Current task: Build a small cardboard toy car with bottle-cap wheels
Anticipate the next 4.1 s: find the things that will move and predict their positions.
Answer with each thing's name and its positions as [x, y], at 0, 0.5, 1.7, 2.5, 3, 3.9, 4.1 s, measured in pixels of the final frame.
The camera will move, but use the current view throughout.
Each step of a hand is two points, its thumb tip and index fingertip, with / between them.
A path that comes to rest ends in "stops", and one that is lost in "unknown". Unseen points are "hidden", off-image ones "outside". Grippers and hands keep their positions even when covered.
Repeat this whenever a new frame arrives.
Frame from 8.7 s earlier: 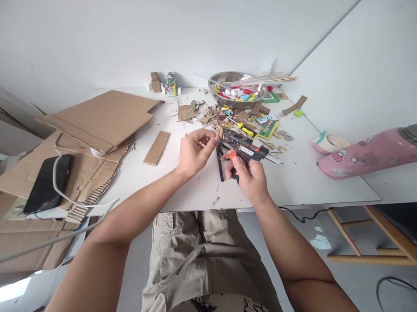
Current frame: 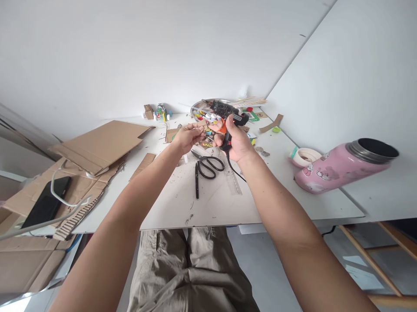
black hot glue gun: [226, 113] [235, 112] [272, 110] [269, 107] [215, 127] [187, 152] [189, 152]
left hand: [204, 130]/[198, 127] [205, 128]/[201, 126] [213, 135]/[212, 131] [213, 139]/[221, 139] [170, 149]/[170, 136] [174, 168]/[177, 160] [174, 168]/[177, 162]
right hand: [219, 104]/[218, 128] [217, 108]/[225, 124] [249, 107]/[253, 116] [250, 102]/[250, 109] [203, 126]/[210, 139] [175, 155]/[193, 166] [177, 155]/[194, 166]

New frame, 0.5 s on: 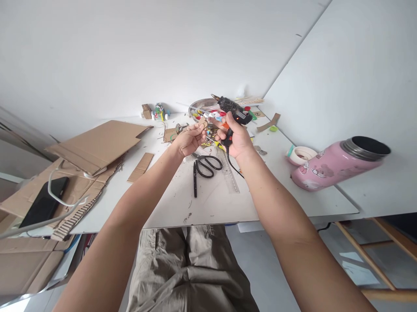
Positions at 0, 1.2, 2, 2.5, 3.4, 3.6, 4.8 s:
black hot glue gun: [233, 111] [269, 108] [266, 106] [213, 126] [185, 151] [187, 151] [189, 152]
left hand: [203, 127]/[199, 125] [211, 134]/[210, 130] [211, 138]/[219, 138] [168, 149]/[168, 136] [173, 167]/[175, 159] stops
right hand: [214, 107]/[222, 123] [246, 106]/[250, 115] [247, 101]/[247, 108] [200, 125]/[208, 138] [173, 154]/[192, 165] [175, 154]/[193, 165] [173, 159]/[196, 165]

